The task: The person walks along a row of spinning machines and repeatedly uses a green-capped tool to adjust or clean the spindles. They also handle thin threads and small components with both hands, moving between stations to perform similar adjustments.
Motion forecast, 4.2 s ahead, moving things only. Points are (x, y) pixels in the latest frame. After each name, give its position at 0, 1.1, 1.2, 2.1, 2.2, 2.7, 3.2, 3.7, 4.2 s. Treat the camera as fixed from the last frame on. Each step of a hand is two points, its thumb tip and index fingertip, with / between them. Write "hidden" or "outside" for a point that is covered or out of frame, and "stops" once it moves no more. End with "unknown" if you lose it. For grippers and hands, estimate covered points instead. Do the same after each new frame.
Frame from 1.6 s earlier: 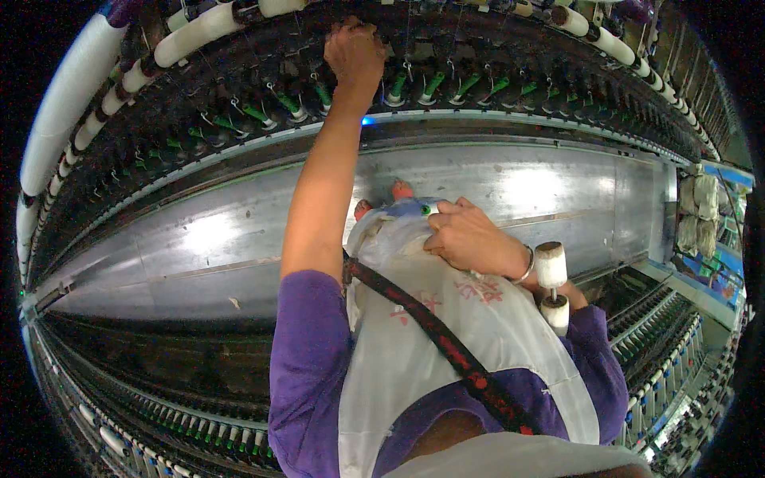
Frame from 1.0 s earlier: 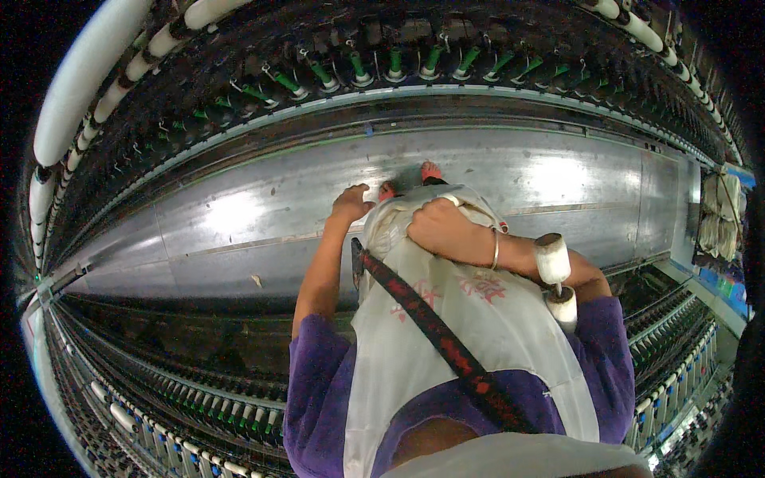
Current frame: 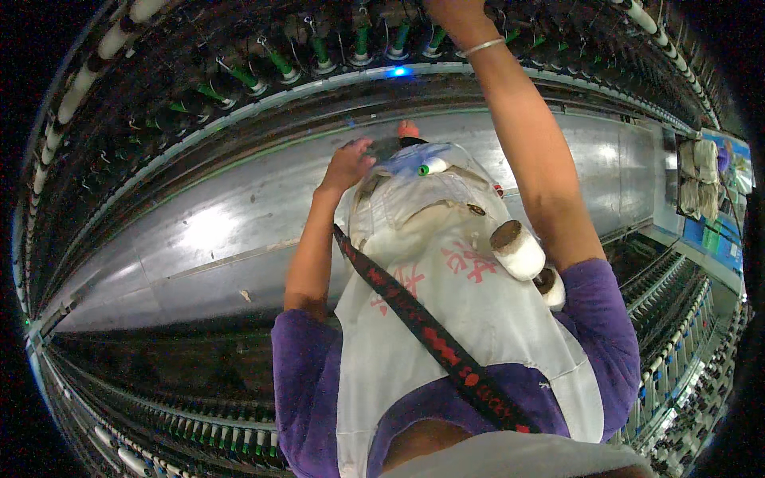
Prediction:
green bobbin with a little white yarn: (400, 39) (400, 39) (400, 39) (400, 39) (400, 39) (400, 39) (400, 39) (354, 25) (348, 98)
white segmented clearer roller: (531, 268) (527, 263) (528, 263) (551, 247) (552, 252) (535, 278) (548, 270) (567, 236) (576, 244)
white fibre tuft: hidden hidden hidden (431, 24) (410, 109) hidden hidden hidden hidden
left hand: (373, 162)/(371, 142) outside outside (416, 45)/(423, 50) (390, 122)/(396, 118) (344, 187)/(346, 183) (394, 50)/(365, 31) (318, 10)/(327, 22) (272, 83)/(278, 93)
right hand: outside outside outside (463, 17)/(456, 12) (441, 53)/(434, 46) (419, 236)/(417, 235) (418, 220)/(423, 220) (421, 186)/(425, 185) (412, 128)/(413, 114)

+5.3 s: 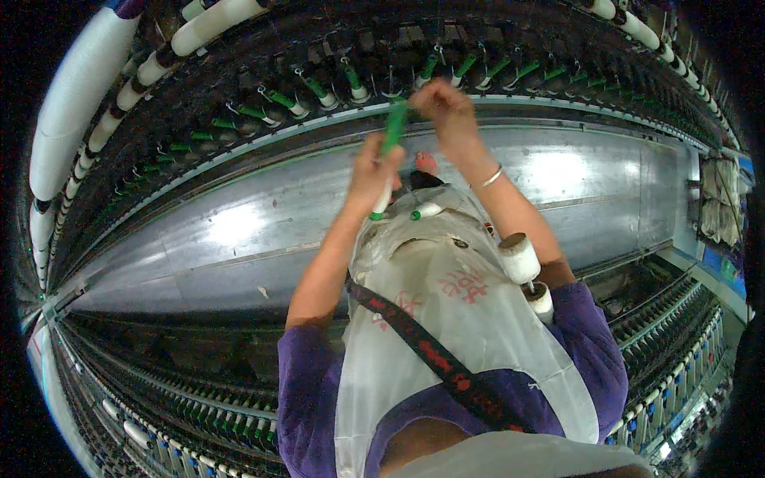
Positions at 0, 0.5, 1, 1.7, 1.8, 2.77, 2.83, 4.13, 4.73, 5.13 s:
green bobbin with a little white yarn: (388, 158) (256, 217) (238, 194) (383, 61) (384, 59) (376, 80) (376, 80) hidden hidden hidden
white segmented clearer roller: (528, 282) (531, 278) (499, 273) (531, 274) (535, 273) (504, 288) (496, 292) (524, 281) (475, 147) outside
left hand: (388, 159)/(383, 151) (254, 205)/(251, 209) (248, 198)/(242, 197) (396, 70)/(383, 53) (396, 65)/(385, 49) (399, 138)/(401, 101) (404, 116)/(410, 79) (501, 299)/(505, 285) (433, 148)/(453, 114) outside
right hand: (418, 102)/(418, 106) (426, 146)/(419, 130) (404, 111)/(401, 94) (449, 139)/(448, 138) (457, 129)/(455, 131) (385, 83)/(383, 83) (392, 64)/(394, 65) (394, 209)/(390, 205) (607, 47)/(642, 31) unknown

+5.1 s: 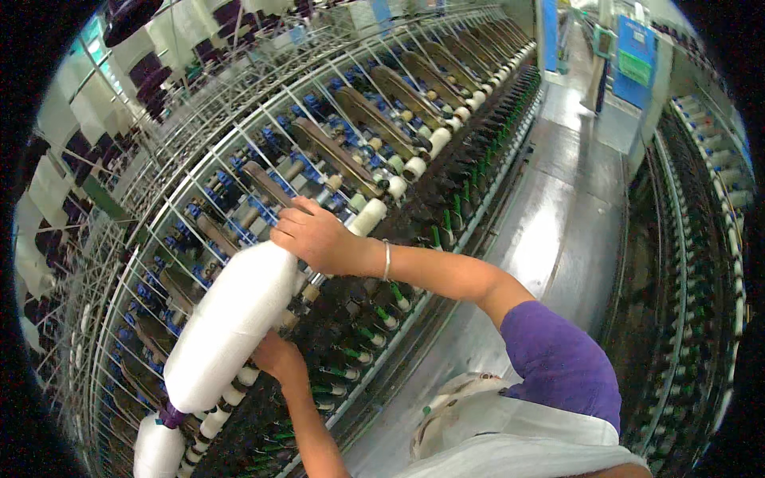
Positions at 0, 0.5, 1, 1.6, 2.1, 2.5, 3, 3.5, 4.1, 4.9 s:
left hand: (271, 333)/(257, 318) (293, 312)/(272, 303) (417, 387)/(406, 378) outside outside outside unknown
right hand: (294, 242)/(281, 237) (307, 223)/(276, 217) (292, 249)/(276, 217) (379, 441)/(376, 438) outside outside outside unknown

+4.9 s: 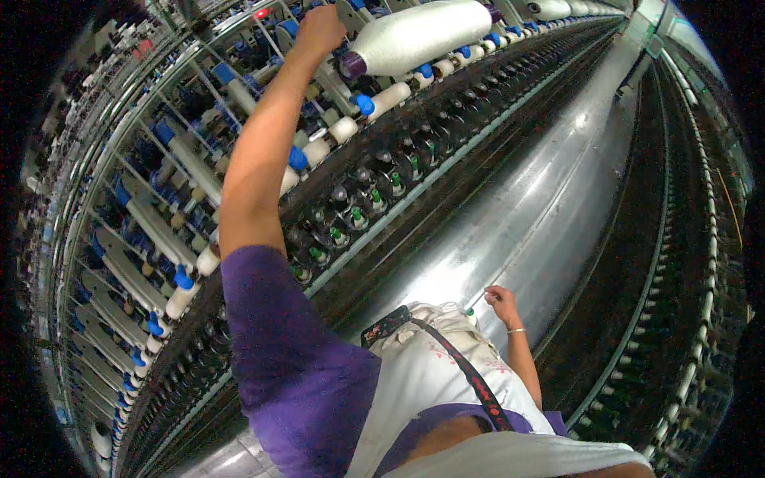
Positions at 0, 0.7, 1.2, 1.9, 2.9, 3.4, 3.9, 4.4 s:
left hand: (338, 17)/(331, 10) (322, 40)/(313, 36) (397, 235)/(392, 224) (444, 302)/(445, 298) (445, 282)/(440, 272) stops
right hand: (487, 296)/(486, 291) (473, 197)/(468, 194) (348, 94)/(338, 83) (347, 99)/(335, 85) (350, 99)/(338, 87) (356, 99)/(346, 87) stops

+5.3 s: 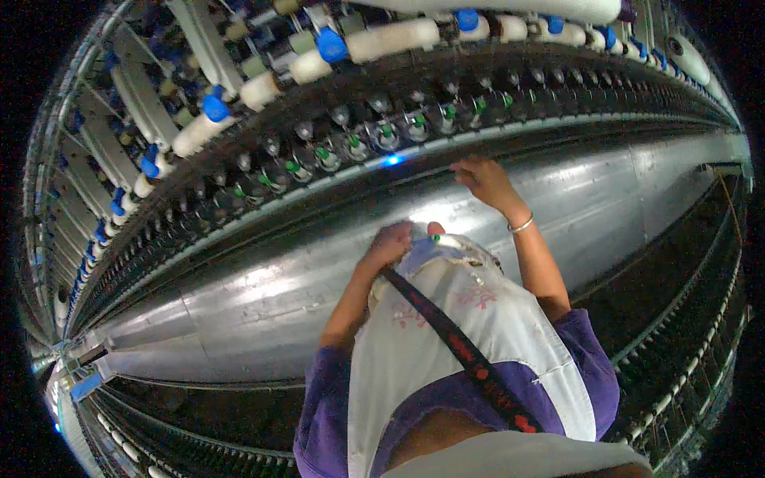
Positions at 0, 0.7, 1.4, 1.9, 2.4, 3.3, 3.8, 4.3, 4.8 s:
green bobbin wound with white yarn: (386, 134) (388, 127) (383, 253) (408, 219) (403, 226) (399, 225) (399, 221) (414, 218) (399, 223)
thin wooden stick: hidden hidden hidden (518, 90) (457, 94) (475, 71) hidden hidden hidden
left hand: (409, 241)/(409, 232) (399, 121)/(390, 111) (344, 196)/(357, 195) (430, 241)/(421, 228) (424, 243)/(417, 230) (420, 241)/(412, 228) (421, 236)/(410, 225) (432, 238)/(424, 225) (419, 239)/(408, 228)
right hand: (458, 179)/(453, 169) (473, 218)/(468, 206) (662, 279)/(676, 236) (560, 107)/(541, 98) (415, 69)/(412, 53) (416, 42)/(409, 30) (721, 212)/(723, 232) (716, 259)/(723, 218) (415, 113)/(422, 103)

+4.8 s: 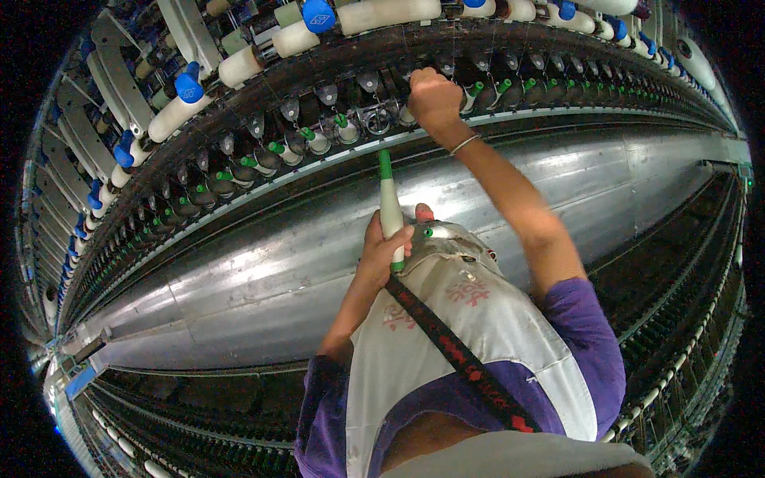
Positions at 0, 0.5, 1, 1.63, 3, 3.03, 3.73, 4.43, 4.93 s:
green bobbin wound with white yarn: (391, 210) (394, 203) (384, 193) (412, 200) (384, 211) (383, 211) (401, 230) (436, 263) (426, 264)
left hand: (411, 227)/(399, 215) (414, 222)/(402, 207) (403, 215)/(391, 200) (418, 236)/(413, 223) (384, 234)/(363, 213) (383, 235)/(362, 214) (397, 250)/(385, 234) (430, 287)/(419, 258) (410, 284)/(404, 265)
right hand: (409, 94)/(417, 84) (436, 128)/(439, 127) (448, 187)/(444, 180) (422, 178)/(399, 156) (409, 212)/(401, 206) (408, 213)/(400, 208) (438, 205)/(435, 192) (453, 268)/(451, 263) (484, 232)/(488, 232)

